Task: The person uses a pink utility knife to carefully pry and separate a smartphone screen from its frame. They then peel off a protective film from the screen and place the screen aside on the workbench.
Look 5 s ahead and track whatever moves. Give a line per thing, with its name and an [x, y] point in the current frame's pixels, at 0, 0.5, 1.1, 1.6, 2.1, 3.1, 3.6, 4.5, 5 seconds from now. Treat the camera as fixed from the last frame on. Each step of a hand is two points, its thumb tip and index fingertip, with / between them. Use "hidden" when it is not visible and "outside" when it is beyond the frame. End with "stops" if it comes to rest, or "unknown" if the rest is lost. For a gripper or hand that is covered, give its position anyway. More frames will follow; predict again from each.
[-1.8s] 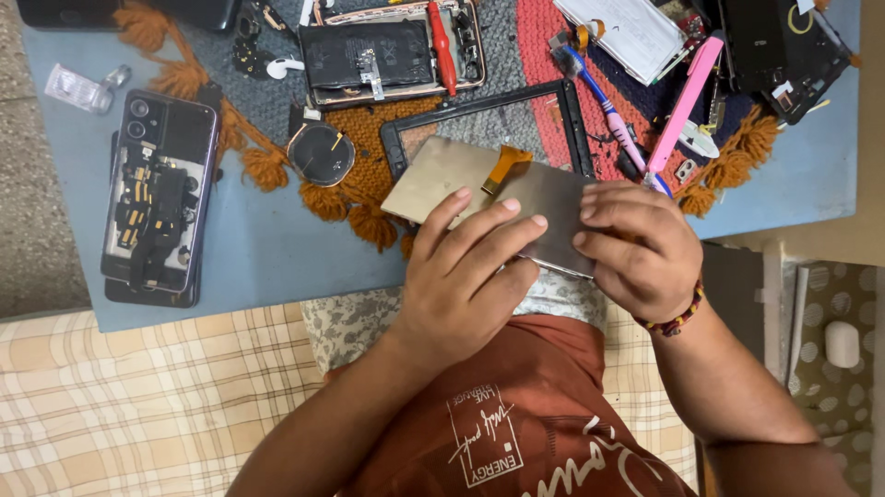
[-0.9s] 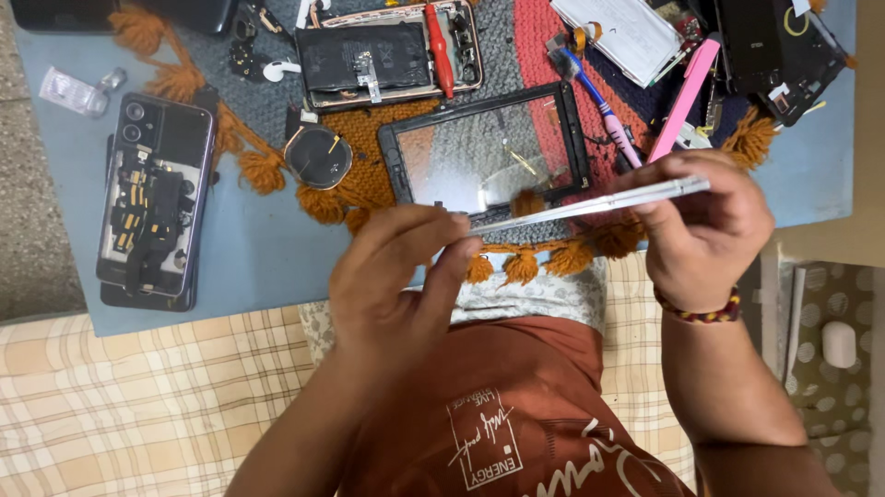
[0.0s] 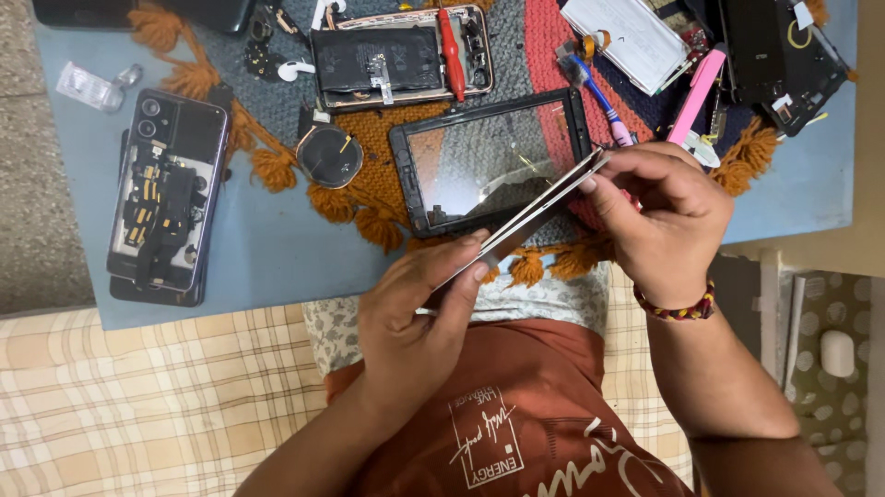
black LCD screen panel with silver back and orange flex cable: [514, 232] [504, 231] [487, 311] [490, 326] [532, 360] [570, 402] [562, 400] [496, 273] [471, 221]
left hand: [479, 270]/[474, 244] [459, 271]/[445, 230] [501, 421]/[463, 233] [503, 413]/[491, 231] [502, 444]/[533, 277] [517, 476]/[572, 312] [516, 468]/[571, 308] [494, 309]/[500, 214] [472, 243]/[499, 191]
right hand: [592, 179]/[612, 168] [584, 185]/[603, 165] [524, 227]/[507, 190] [517, 265]/[506, 224] [575, 337]/[615, 299] [625, 353]/[661, 320] [614, 331]/[655, 309] [610, 283]/[657, 257] [598, 217]/[590, 198]

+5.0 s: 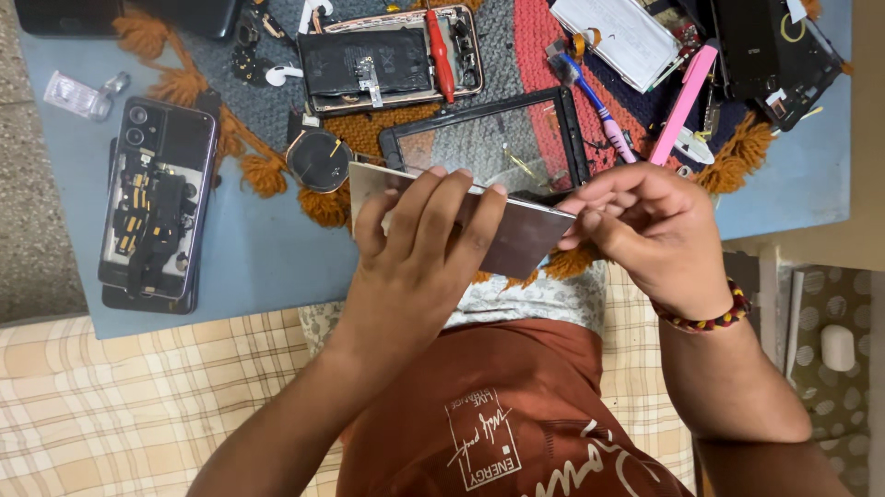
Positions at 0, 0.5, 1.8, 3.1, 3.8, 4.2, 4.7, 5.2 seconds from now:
black LCD screen panel with silver back and orange flex cable: [467, 221] [467, 211] [472, 205] [484, 206] [482, 201] [480, 194] [499, 213] [524, 234]
thin silver rectangular screen frame: hidden hidden [479, 182] [489, 206] [487, 202] [485, 197] [505, 216] [532, 237]
left hand: [468, 243]/[494, 191] [469, 234]/[496, 186] [482, 225]/[497, 191] [509, 292]/[469, 189] [494, 282]/[478, 198] [481, 264]/[472, 195] [486, 273]/[479, 222] [509, 301]/[511, 247]
right hand: [595, 214]/[587, 195] [586, 213]/[581, 200] [631, 237]/[524, 191] [523, 324]/[523, 198] [517, 321]/[528, 196] [511, 320]/[529, 191] [516, 298]/[553, 156] [498, 265]/[542, 123]

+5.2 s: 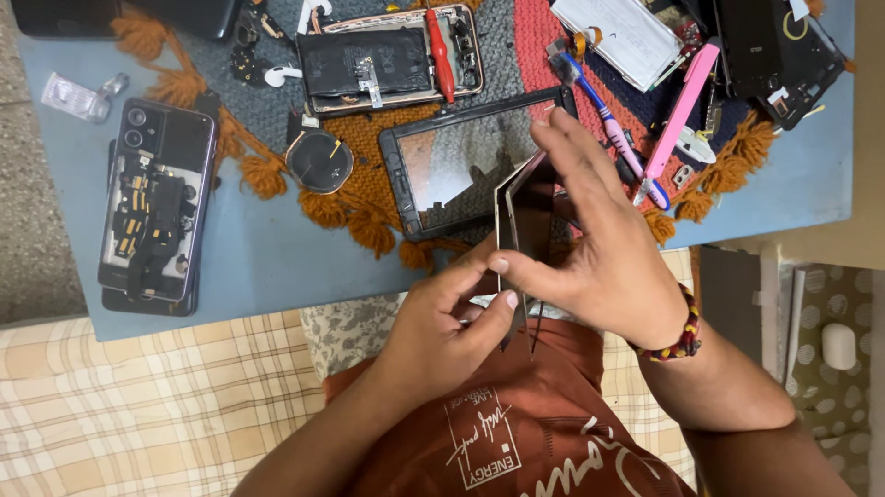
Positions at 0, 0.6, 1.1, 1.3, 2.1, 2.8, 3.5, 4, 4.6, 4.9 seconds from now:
black LCD screen panel with silver back and orange flex cable: [523, 235] [524, 238] [519, 288] [525, 297] [523, 306] [524, 302] [488, 264] [471, 254] [476, 252] [476, 244]
thin silver rectangular screen frame: [531, 237] [531, 241] [526, 291] [531, 298] [531, 308] [535, 307] [561, 298] [560, 91] [551, 73] [550, 75]
left hand: [508, 302]/[510, 248] [509, 304]/[509, 236] [480, 340]/[503, 283] [483, 352]/[509, 308] [480, 356]/[497, 325] [480, 350]/[501, 316] [446, 299]/[458, 256] [436, 278]/[452, 231] [438, 279]/[455, 230] [444, 277]/[454, 229]
right hand: [497, 266]/[540, 124] [506, 279]/[542, 150] [552, 270]/[591, 231] [562, 287]/[614, 251] [577, 288]/[641, 260] [582, 277]/[629, 262] [596, 213]/[616, 202] [644, 114]/[658, 96] [661, 96]/[670, 76] [644, 123]/[653, 100]

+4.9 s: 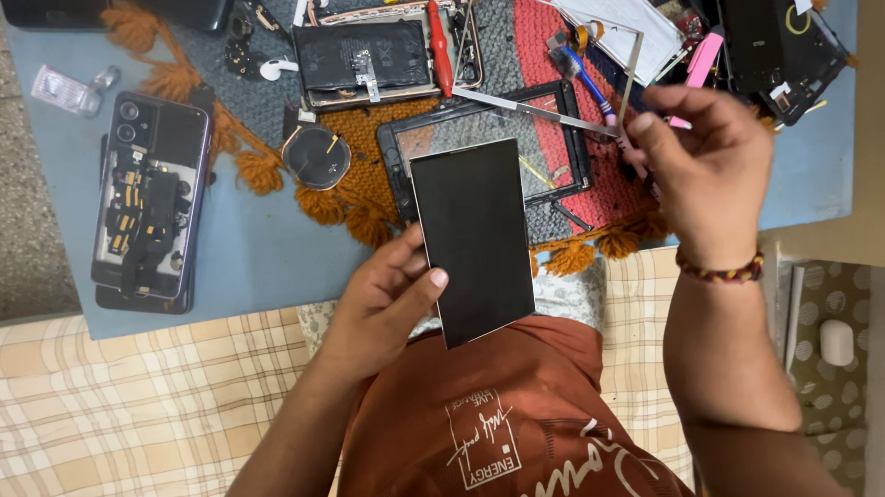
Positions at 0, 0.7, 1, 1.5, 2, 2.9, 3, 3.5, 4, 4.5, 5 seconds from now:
black LCD screen panel with silver back and orange flex cable: [473, 242] [431, 189] [435, 186] [495, 224] [503, 237] [446, 184] stops
left hand: [441, 275]/[451, 226] [423, 240]/[407, 187] [427, 248]/[407, 192] [464, 276]/[469, 219] [463, 284]/[468, 215] [418, 214]/[411, 151] [424, 211]/[410, 147] [406, 229]/[383, 177] [458, 282]/[442, 222] [462, 287]/[441, 219] [464, 287]/[444, 223]
right hand: [643, 118]/[652, 95] [561, 227]/[568, 198] [548, 238]/[554, 188] [589, 214]/[522, 187] [591, 211]/[536, 201] [562, 179]/[559, 166] [555, 184]/[555, 168] [546, 191]/[551, 171] [591, 186]/[597, 173] [700, 159]/[705, 155] [690, 158]/[695, 156]

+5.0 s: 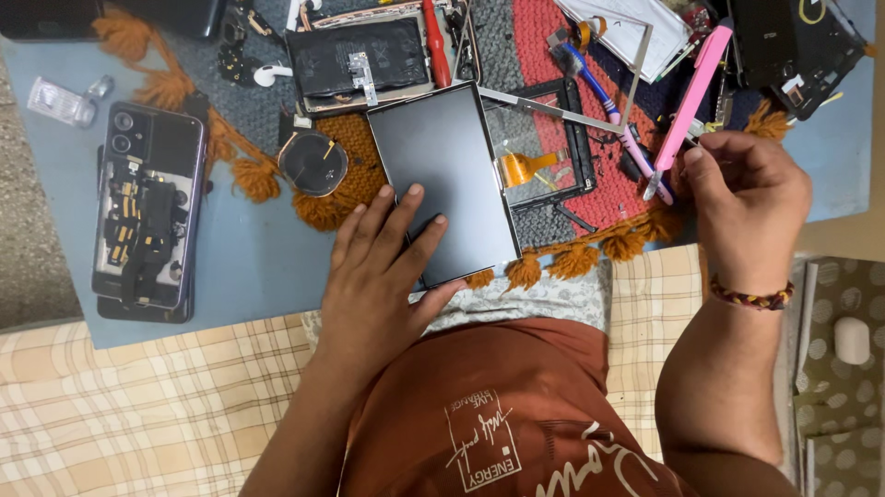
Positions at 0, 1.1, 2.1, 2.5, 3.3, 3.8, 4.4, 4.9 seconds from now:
pink utility knife: [691, 104] [730, 87] [597, 331] [594, 329] stops
right hand: [695, 151]/[700, 149] [690, 149]/[702, 129] [542, 296]/[562, 297] [544, 294]/[566, 298] [545, 294]/[567, 298] [544, 295]/[565, 296] stops

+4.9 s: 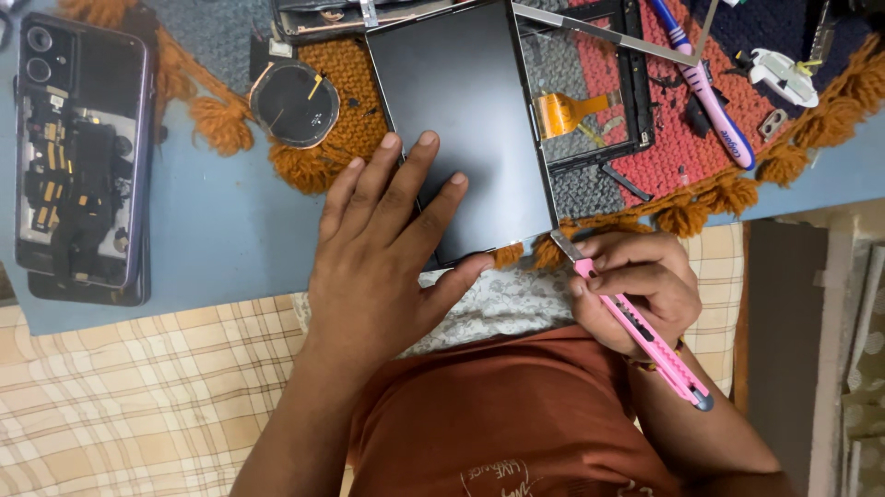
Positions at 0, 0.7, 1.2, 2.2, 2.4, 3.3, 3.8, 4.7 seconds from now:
pink utility knife: [639, 327] [632, 329] [631, 331] [703, 316] [788, 225] [747, 38] stops
left hand: [490, 261]/[458, 185] [488, 260]/[458, 182] [484, 259]/[457, 182] [483, 258]/[457, 181] [480, 260]/[454, 181] [472, 267]/[449, 190] [447, 403]/[373, 347] [428, 409]/[325, 364]
right hand: [570, 278]/[596, 282] [567, 279]/[594, 284] [562, 274]/[589, 281] [636, 261]/[648, 260] [699, 199]/[695, 210] [677, 178]/[700, 163] [677, 187]/[691, 178] [638, 214]/[655, 206]

